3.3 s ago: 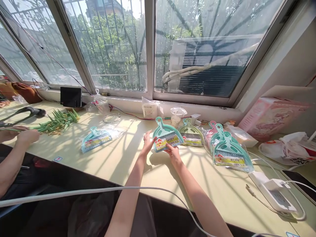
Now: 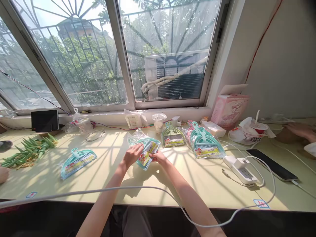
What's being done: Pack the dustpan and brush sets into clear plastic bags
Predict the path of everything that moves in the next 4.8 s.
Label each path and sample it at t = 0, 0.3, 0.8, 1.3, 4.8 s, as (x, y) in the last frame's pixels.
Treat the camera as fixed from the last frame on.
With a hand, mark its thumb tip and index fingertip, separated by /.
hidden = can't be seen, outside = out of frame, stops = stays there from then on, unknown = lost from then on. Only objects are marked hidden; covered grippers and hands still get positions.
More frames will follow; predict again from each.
teal dustpan and brush set: (148, 151) (148, 145) (148, 143) (147, 142) (158, 138)
yellow label card: (147, 155) (150, 150) (151, 148) (150, 149) (159, 142)
clear plastic bag: (138, 140) (146, 140) (148, 139) (146, 140) (159, 137)
left hand: (143, 150)/(144, 150) (129, 137)/(129, 135) unknown
right hand: (146, 154)/(150, 150) (148, 151)/(151, 149) (148, 150)/(151, 147) (149, 150)/(151, 148) (165, 137)/(165, 138)

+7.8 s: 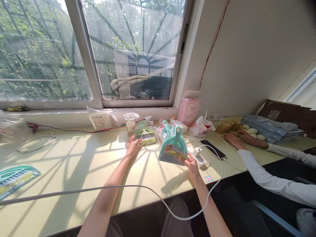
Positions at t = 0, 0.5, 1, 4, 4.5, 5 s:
teal dustpan and brush set: (174, 148) (148, 140) stops
yellow label card: (175, 153) (148, 143) (148, 140) (149, 142) stops
clear plastic bag: (174, 147) (148, 138) stops
teal dustpan: (14, 180) (14, 180) (14, 180) (121, 140) (127, 143) (120, 149)
small teal brush: (14, 178) (14, 178) (14, 178) (122, 140) (128, 143) (122, 149)
yellow label card: (17, 184) (17, 184) (17, 184) (124, 146) (131, 150) (125, 156)
clear plastic bag: (15, 181) (15, 181) (15, 181) (122, 143) (125, 144) (114, 144)
left hand: (142, 146)/(141, 141) (139, 140)/(137, 142) unknown
right hand: (181, 158)/(183, 152) (158, 145)/(160, 142) (158, 142)/(158, 138) (130, 148)/(129, 149) (133, 143)/(138, 149) (125, 150)/(132, 153)

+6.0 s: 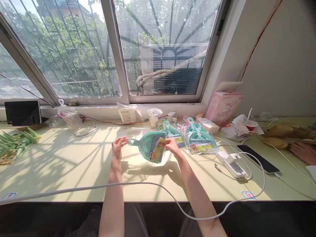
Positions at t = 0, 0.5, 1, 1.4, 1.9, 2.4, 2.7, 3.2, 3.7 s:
teal dustpan: (151, 146) (161, 132) (145, 136) (141, 135) (143, 136) (154, 142) (152, 143) (131, 134) (118, 151)
small teal brush: (154, 145) (161, 132) (147, 137) (143, 137) (145, 138) (156, 145) (158, 141) (167, 150) (192, 171)
yellow label card: (158, 150) (164, 139) (156, 142) (215, 142) (222, 154) (218, 157) stops
clear plastic bag: (126, 136) (64, 170) stops
left hand: (123, 133)/(125, 138) (123, 136)/(130, 138) (139, 136)/(140, 135) (137, 137)/(138, 134) (140, 138)/(139, 135) (155, 145)/(155, 142) (153, 150)/(152, 143) (122, 134)/(123, 139) (110, 146)/(104, 149)
right hand: (158, 144)/(161, 144) (165, 135)/(167, 139) (159, 137)/(164, 142) (217, 139)/(209, 141) (225, 146)/(220, 146) (150, 142)/(152, 142) (154, 141)/(154, 142) (164, 142)/(171, 139) (195, 161)/(193, 159)

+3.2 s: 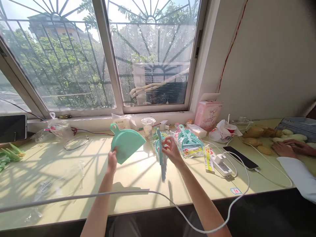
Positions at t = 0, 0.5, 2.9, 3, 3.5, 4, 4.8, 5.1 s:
teal dustpan: (126, 144) (113, 161) (147, 151) (146, 149) (142, 147) (142, 147) (143, 147) (146, 146)
small teal brush: (161, 155) (187, 175) (147, 152) (147, 151) (143, 148) (143, 148) (143, 147) (147, 146)
yellow label card: (208, 159) (208, 159) (208, 159) (208, 159) (209, 160) (142, 149) (146, 150) (148, 153)
left hand: (119, 143)/(119, 149) (105, 157)/(100, 161) (145, 148)/(142, 147) (143, 146)/(141, 147) (139, 144)/(137, 145) unknown
right hand: (159, 148)/(164, 144) (189, 165)/(187, 163) (157, 141)/(158, 138) (163, 142)/(163, 139) (213, 165)/(206, 161) (152, 146)/(145, 145) (152, 153)/(147, 146) (152, 145)/(158, 139)

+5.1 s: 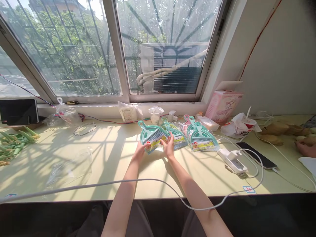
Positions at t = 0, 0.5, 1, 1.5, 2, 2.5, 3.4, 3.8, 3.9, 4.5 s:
teal dustpan: (153, 136) (154, 135) (156, 136) (154, 137) (151, 142) (148, 146) (142, 151) (145, 146) (145, 145) (149, 141)
small teal brush: (154, 136) (155, 135) (157, 136) (155, 138) (152, 141) (149, 145) (142, 149) (145, 145) (146, 144) (149, 140)
yellow label card: (155, 143) (157, 141) (158, 142) (158, 144) (154, 147) (153, 151) (146, 154) (149, 151) (149, 150) (152, 147)
clear plastic bag: (69, 169) (69, 169) (69, 169) (110, 165) (118, 148) (112, 149) (129, 140) (141, 140) (144, 139) (150, 139)
left hand: (153, 142)/(149, 135) (154, 143)/(150, 134) (107, 152)/(98, 147) (107, 160)/(118, 150) (118, 154)/(121, 149) (101, 154)/(112, 150) (127, 144)/(132, 143) (133, 143)/(126, 134) (128, 139)/(117, 132) (142, 144)/(140, 137)
right hand: (159, 135)/(165, 130) (158, 136)/(162, 135) (159, 141)/(162, 140) (157, 141)/(160, 140) (154, 144)/(158, 144) (152, 145)/(157, 145) (146, 152)/(151, 149) unknown

